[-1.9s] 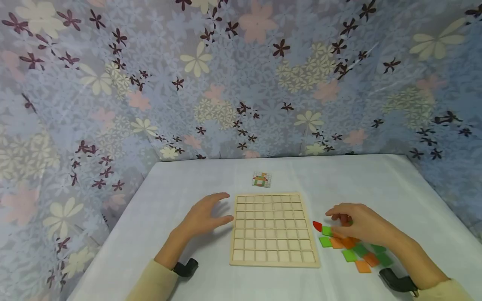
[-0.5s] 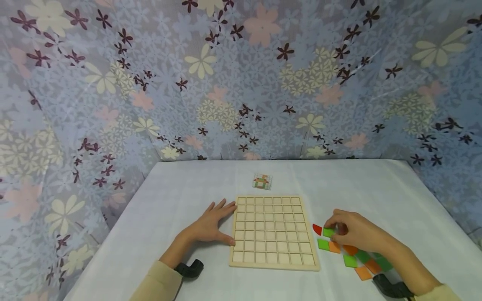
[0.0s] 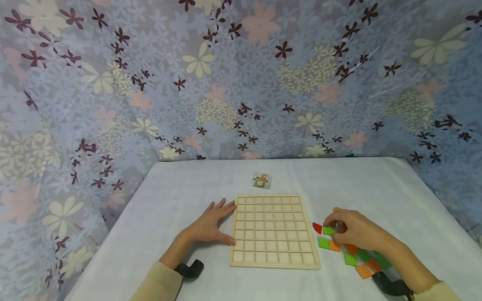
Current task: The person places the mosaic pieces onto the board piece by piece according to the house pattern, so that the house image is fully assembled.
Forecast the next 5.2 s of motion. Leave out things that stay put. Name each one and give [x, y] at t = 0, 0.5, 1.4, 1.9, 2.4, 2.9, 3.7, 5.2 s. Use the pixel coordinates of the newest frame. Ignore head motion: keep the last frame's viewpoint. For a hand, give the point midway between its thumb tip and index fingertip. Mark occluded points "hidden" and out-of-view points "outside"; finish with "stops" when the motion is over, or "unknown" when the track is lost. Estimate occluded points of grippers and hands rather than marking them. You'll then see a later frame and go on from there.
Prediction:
light green square tile: [328, 230] [327, 229] [311, 226] [304, 226] [295, 226] [284, 223] [266, 228] [250, 234]
right hand: [332, 229] [331, 228] [314, 226] [308, 225] [298, 223] [287, 221] [270, 226] [257, 233]

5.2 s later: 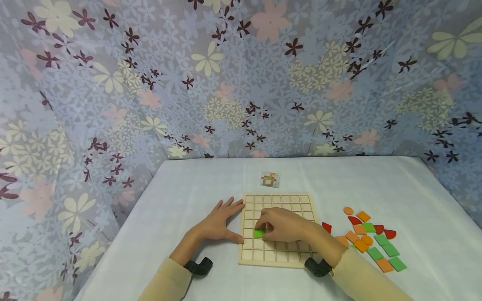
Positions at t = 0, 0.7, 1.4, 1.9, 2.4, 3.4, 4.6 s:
light green square tile: [332, 244] [332, 244] [332, 244] [332, 243] [332, 242] [321, 231] [290, 232]
right hand: [266, 232] [285, 228] [306, 232] [321, 234] [331, 238] [321, 230] [291, 230]

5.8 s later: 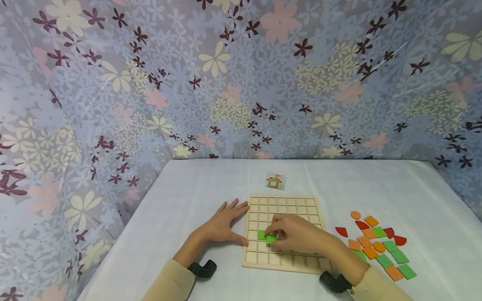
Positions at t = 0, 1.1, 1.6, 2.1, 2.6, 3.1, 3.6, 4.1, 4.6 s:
light green square tile: [271, 239] [263, 245] stops
right hand: [273, 239] [266, 247] [266, 246] [279, 240] [294, 239] [311, 236] [328, 234] [343, 236] [357, 247]

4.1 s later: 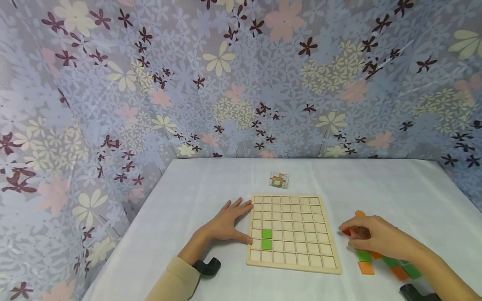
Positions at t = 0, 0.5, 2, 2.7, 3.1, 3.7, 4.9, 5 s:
light green square tile: [364, 255] [364, 255] [362, 252] [357, 250] [347, 245] [324, 242] [298, 245] [296, 245]
right hand: [348, 235] [361, 247] [367, 250] [358, 247] [350, 244] [327, 241] [301, 244] [299, 245]

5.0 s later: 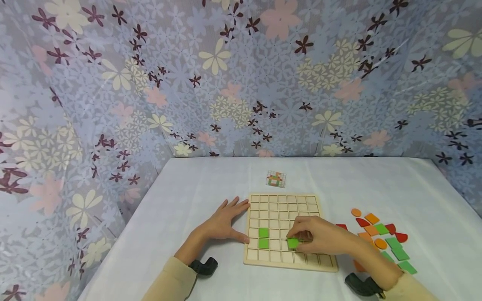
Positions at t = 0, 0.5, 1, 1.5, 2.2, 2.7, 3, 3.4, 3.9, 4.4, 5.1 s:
light green square tile: [293, 243] [282, 247] [273, 251] [265, 252] stops
right hand: [296, 243] [285, 247] [276, 251] [268, 253] [266, 256] [268, 256] [271, 255] [280, 248] [301, 240] [318, 236] [337, 227]

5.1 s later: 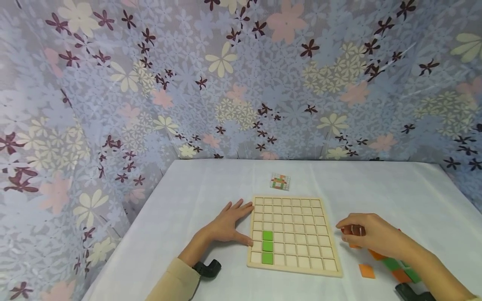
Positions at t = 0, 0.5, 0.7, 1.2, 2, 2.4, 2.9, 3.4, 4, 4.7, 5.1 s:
light green square tile: hidden hidden hidden [387, 234] [382, 235] [381, 234] [375, 232] [369, 233] [366, 234] stops
right hand: [342, 232] [364, 228] [376, 228] [389, 232] [384, 236] [382, 235] [377, 233] [369, 231] stops

